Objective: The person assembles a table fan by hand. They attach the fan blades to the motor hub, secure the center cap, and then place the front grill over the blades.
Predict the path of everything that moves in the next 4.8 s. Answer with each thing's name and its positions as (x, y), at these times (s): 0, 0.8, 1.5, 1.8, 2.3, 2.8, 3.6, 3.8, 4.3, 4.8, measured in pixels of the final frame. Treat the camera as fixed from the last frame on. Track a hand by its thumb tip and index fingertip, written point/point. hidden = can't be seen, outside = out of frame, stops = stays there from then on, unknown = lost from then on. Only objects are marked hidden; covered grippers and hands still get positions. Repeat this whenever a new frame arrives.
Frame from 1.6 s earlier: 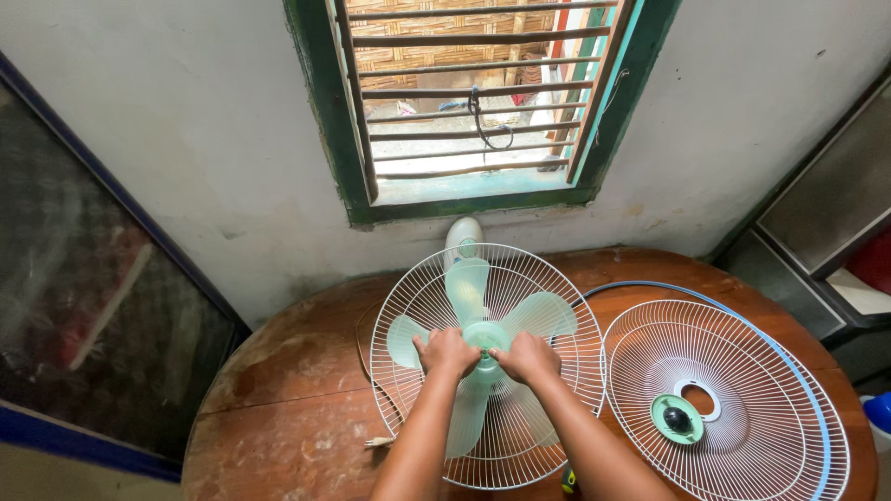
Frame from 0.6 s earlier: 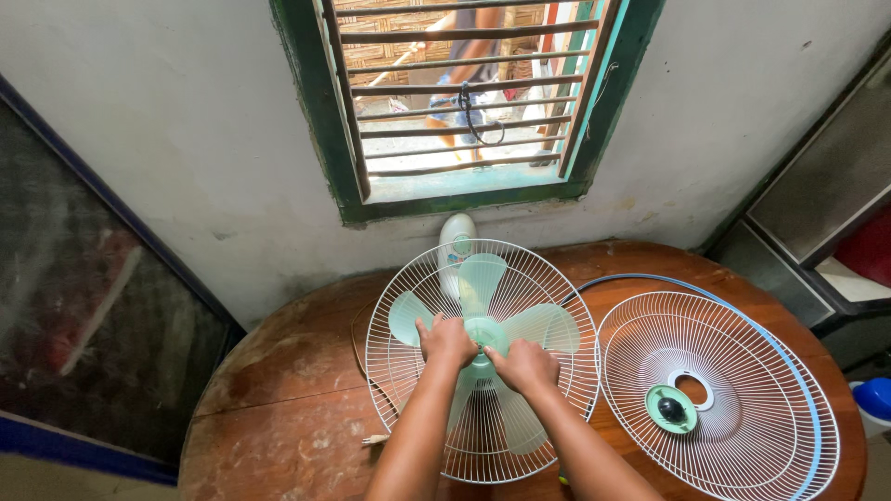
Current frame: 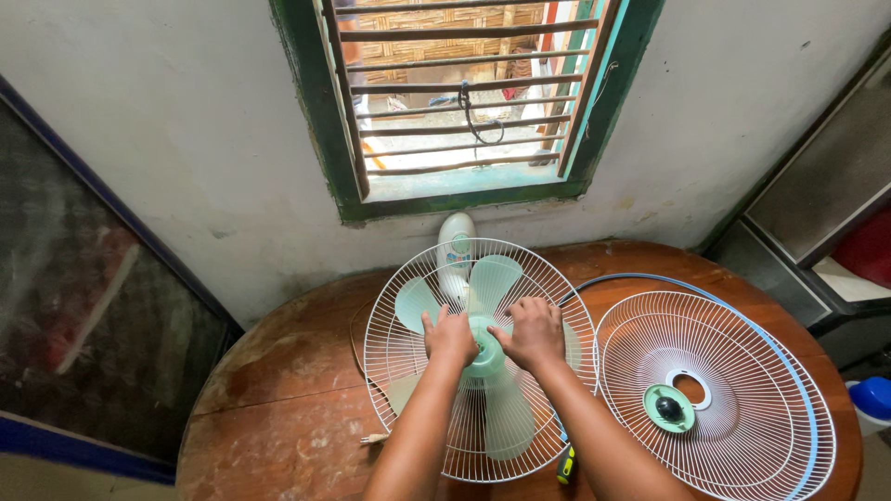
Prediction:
left hand: (466, 341)/(462, 324) (468, 344)/(434, 338) (470, 347)/(452, 344) (472, 345)/(451, 343) (473, 345)/(453, 344) (470, 345)/(452, 345) (466, 345)/(452, 346) (467, 345)/(453, 346) (470, 344)/(453, 344) (474, 345)/(454, 334)
right hand: (489, 330)/(508, 313) (485, 340)/(504, 334) (481, 348)/(511, 353) (481, 348)/(511, 350) (482, 347)/(511, 345) (483, 347)/(512, 345) (482, 349)/(512, 347) (482, 348)/(511, 347) (484, 347)/(511, 347) (482, 349)/(513, 358)

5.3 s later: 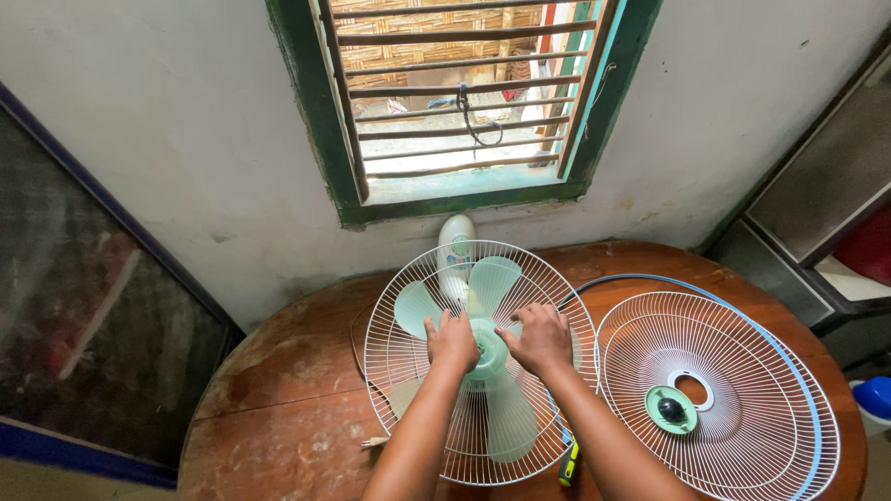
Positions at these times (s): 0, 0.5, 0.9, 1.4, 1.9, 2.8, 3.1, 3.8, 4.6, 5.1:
left hand: (469, 345)/(461, 315) (474, 337)/(462, 310) (472, 345)/(446, 330) (469, 347)/(451, 346) (468, 348)/(452, 349) (468, 346)/(452, 348) (468, 347)/(451, 348) (467, 347)/(451, 348) (469, 345)/(452, 345) (475, 347)/(454, 341)
right hand: (497, 331)/(515, 318) (484, 345)/(509, 350) (482, 347)/(509, 349) (481, 348)/(511, 349) (481, 350)/(512, 347) (481, 348)/(511, 346) (481, 348)/(511, 348) (482, 348)/(512, 348) (482, 348)/(511, 345) (480, 351)/(512, 358)

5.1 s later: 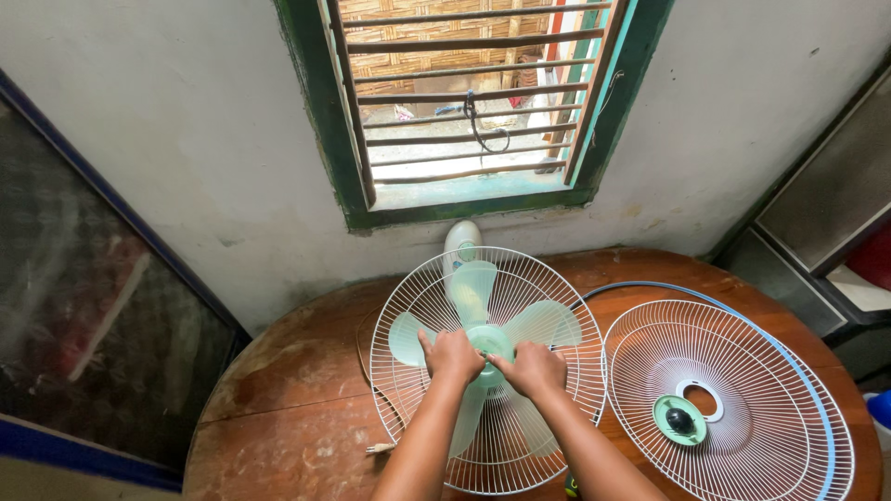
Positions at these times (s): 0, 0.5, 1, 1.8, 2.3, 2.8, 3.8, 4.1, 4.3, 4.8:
left hand: (482, 355)/(461, 348) (475, 352)/(466, 324) (478, 347)/(472, 322) (480, 355)/(457, 352) (478, 356)/(456, 355) (478, 356)/(454, 356) (478, 355)/(454, 354) (477, 356)/(454, 354) (477, 355)/(455, 354) (478, 350)/(458, 340)
right hand: (487, 358)/(519, 366) (500, 335)/(517, 325) (495, 350)/(518, 346) (489, 356)/(519, 356) (488, 357)/(516, 355) (488, 357)/(516, 352) (487, 356)/(515, 352) (488, 356)/(516, 352) (488, 355)/(516, 351) (489, 356)/(520, 361)

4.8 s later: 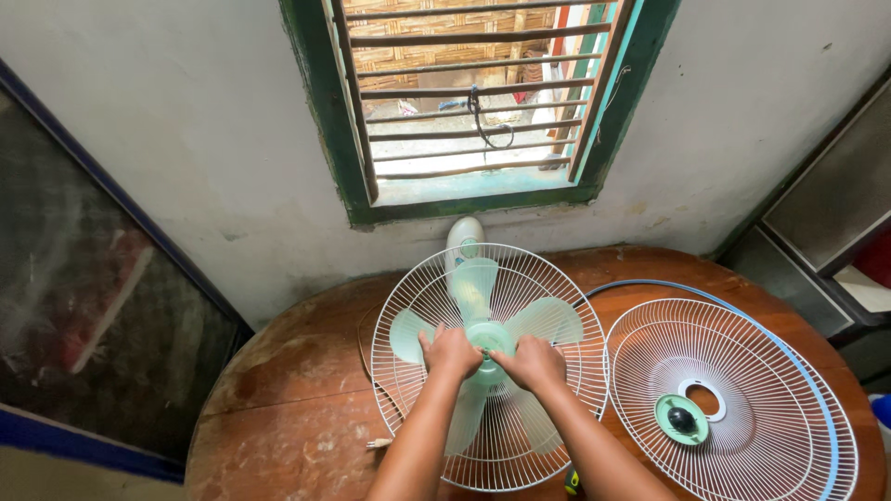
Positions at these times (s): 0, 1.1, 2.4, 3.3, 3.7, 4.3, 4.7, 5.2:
left hand: (480, 350)/(460, 340) (481, 353)/(456, 329) (477, 357)/(459, 346) (477, 357)/(461, 347) (479, 356)/(461, 344) (479, 355)/(461, 339) (483, 355)/(463, 324) (484, 368)/(453, 335)
right hand: (490, 356)/(522, 361) (497, 355)/(503, 312) (491, 358)/(496, 327) (492, 357)/(496, 327) (492, 356)/(497, 327) (491, 356)/(496, 327) (490, 358)/(504, 330) (491, 362)/(513, 343)

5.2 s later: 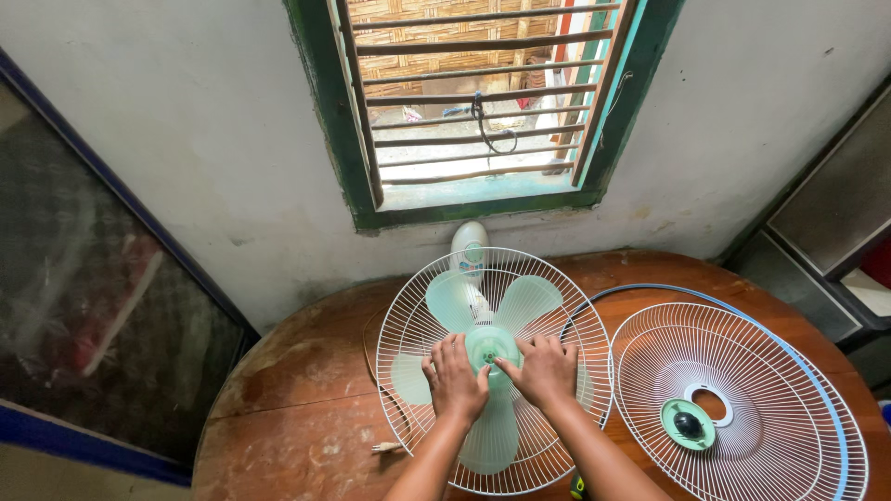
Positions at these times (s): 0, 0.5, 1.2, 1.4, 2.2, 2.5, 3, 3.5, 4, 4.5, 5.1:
left hand: (489, 369)/(458, 336) (483, 365)/(468, 328) (476, 352)/(446, 348) (479, 354)/(454, 350) (486, 358)/(462, 360) (487, 358)/(461, 360) (487, 359)/(460, 361) (487, 359)/(461, 360) (487, 359)/(462, 362) (487, 357)/(462, 357) (483, 356)/(451, 337)

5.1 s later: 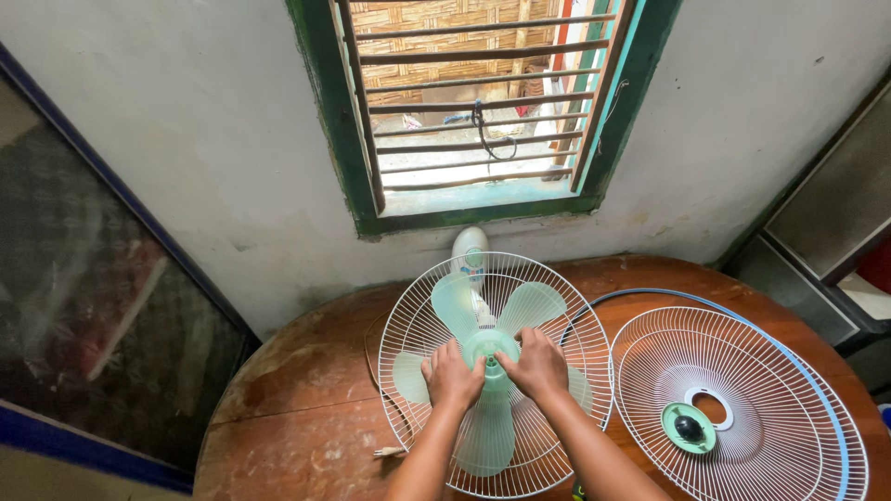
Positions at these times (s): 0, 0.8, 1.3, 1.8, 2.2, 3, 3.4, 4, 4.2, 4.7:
left hand: (484, 359)/(452, 340) (472, 314)/(465, 299) (473, 314)/(466, 299) (486, 309)/(482, 295) (518, 308)/(514, 296) (617, 327)/(612, 314) (661, 344)/(657, 332) (679, 379)/(676, 371) (676, 393)/(671, 390) (671, 407)/(668, 405)
right hand: (497, 355)/(519, 340) (490, 313)/(506, 295) (491, 312)/(509, 293) (509, 308)/(527, 292) (548, 309)/(564, 296) (647, 338)/(665, 331) (692, 359)/(707, 356) (717, 391)/(728, 390) (708, 404)/(717, 402) (685, 413)/(692, 413)

